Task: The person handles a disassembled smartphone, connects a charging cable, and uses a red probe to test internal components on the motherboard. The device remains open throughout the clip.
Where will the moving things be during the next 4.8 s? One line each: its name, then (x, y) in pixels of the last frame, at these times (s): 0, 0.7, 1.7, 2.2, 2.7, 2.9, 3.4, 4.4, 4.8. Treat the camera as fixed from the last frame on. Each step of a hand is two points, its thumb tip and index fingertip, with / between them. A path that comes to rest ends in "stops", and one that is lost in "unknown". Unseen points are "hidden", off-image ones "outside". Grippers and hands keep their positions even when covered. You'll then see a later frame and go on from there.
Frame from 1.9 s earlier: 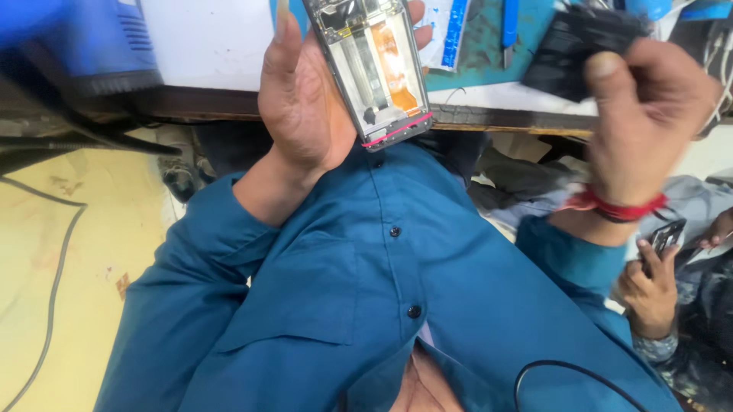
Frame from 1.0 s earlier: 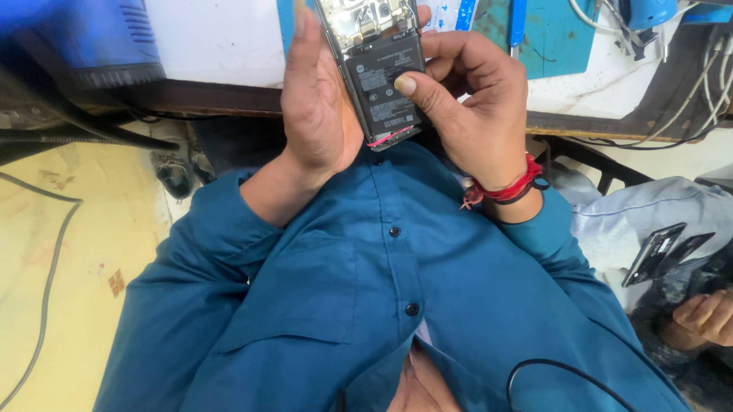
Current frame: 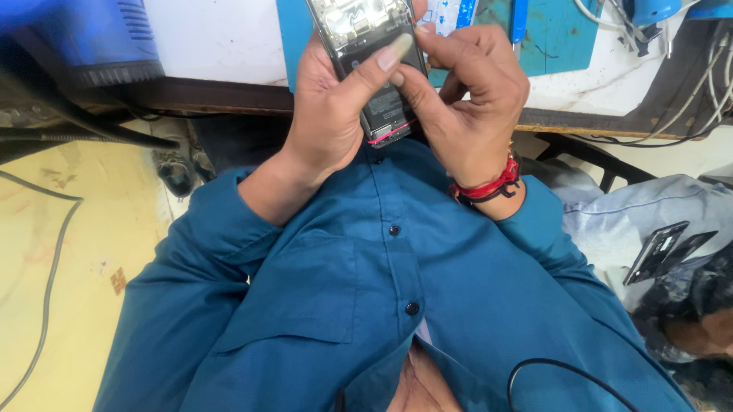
smartphone with red rubber band: (373, 51) (372, 56) (387, 49) (382, 47) (368, 32) (366, 30) (352, 26) (349, 18) (349, 14)
black phone battery: (384, 87) (380, 85) (390, 75) (390, 71) hidden hidden hidden (371, 60) (363, 36)
left hand: (389, 51)/(401, 24) (390, 59)/(409, 23) (404, 79)/(409, 58) (404, 67)/(406, 37) (380, 63)/(388, 20) (389, 62)/(391, 17) (387, 57)/(379, 4) (359, 29)/outside outside
right hand: (396, 72)/(423, 37) (409, 83)/(416, 72) (416, 23)/(417, 18) (420, 13)/(418, 2) (366, 168)/(376, 33) (351, 190)/(374, 39) (325, 179)/(368, 34) (354, 121)/(387, 34) (377, 117)/(381, 48)

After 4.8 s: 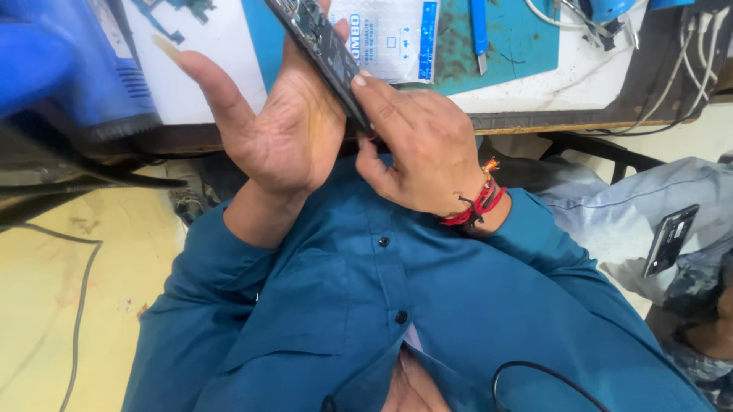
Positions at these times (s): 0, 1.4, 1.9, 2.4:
smartphone with red rubber band: (323, 48) (328, 36) (347, 44) (401, 27)
left hand: (160, 57)/outside (356, 92)/(361, 70) (364, 88)/(374, 64) (394, 53)/(424, 19)
right hand: (363, 140)/(356, 76) (524, 41)/(532, 26) unknown

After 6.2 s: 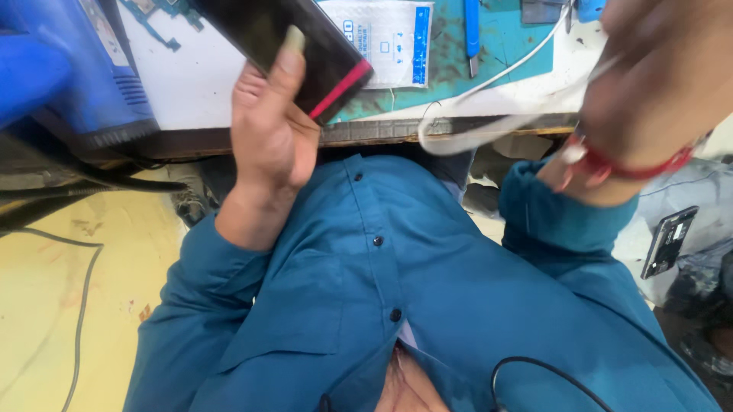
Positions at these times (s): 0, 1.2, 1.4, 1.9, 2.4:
smartphone with red rubber band: (277, 34) (272, 28) (275, 29) (547, 13) hidden
white charging cable: (481, 135) (431, 220) (434, 221) (460, 191) (497, 169)
left hand: (292, 57)/(307, 42) (287, 52)/(295, 36) (296, 54)/(304, 42) (356, 92)/(315, 23) (348, 86)/(290, 1)
right hand: (643, 23)/(633, 6) (370, 94)/(378, 101) (359, 86)/(369, 73) (557, 26)/(565, 8) (459, 14)/outside

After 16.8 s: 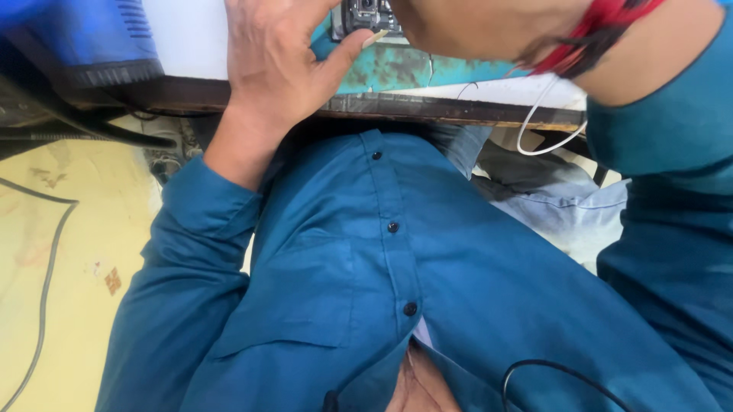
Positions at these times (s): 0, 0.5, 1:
left hand: (356, 41)/(342, 4) (352, 42)/outside (352, 48)/outside

